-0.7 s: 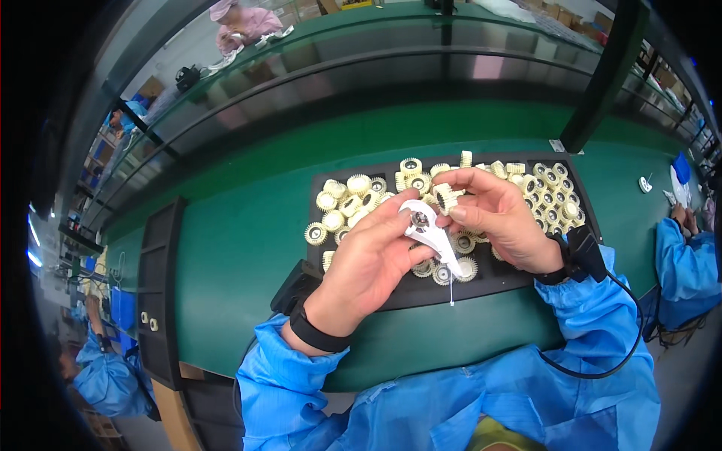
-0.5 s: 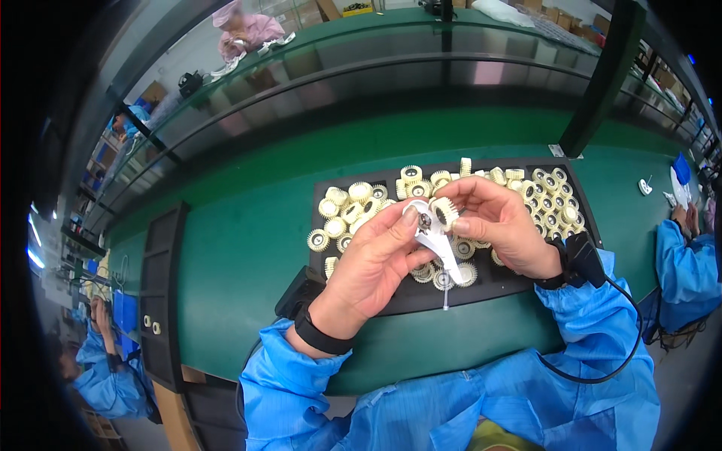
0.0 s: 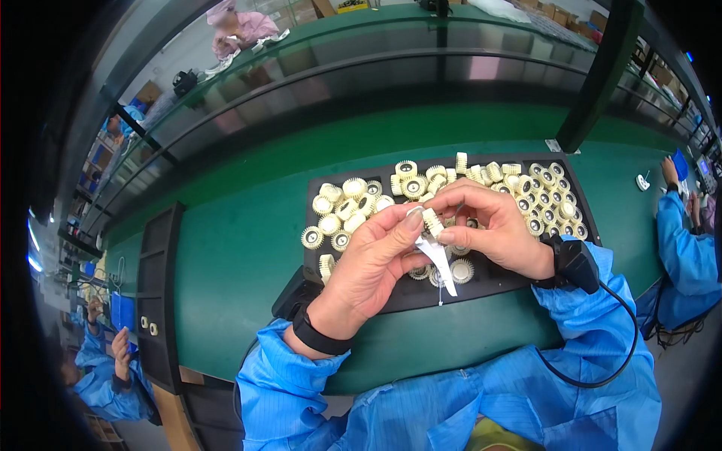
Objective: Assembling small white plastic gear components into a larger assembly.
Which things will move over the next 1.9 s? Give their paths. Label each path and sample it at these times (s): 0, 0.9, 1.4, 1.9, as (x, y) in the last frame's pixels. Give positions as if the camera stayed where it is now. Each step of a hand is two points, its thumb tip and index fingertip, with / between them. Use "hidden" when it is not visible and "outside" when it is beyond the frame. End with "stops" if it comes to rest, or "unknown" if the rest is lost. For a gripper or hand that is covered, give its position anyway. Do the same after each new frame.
white plastic housing with tapered arm: (432, 249) (429, 260) (434, 266) hidden
cream plastic gear: (432, 222) (431, 235) (438, 278) hidden
left hand: (410, 213)/(429, 208) (414, 226)/(428, 209) (443, 297)/(437, 236) (406, 257)/(396, 231)
right hand: (444, 238)/(430, 210) (445, 246)/(426, 197) (432, 293)/(400, 218) (391, 281)/(375, 245)

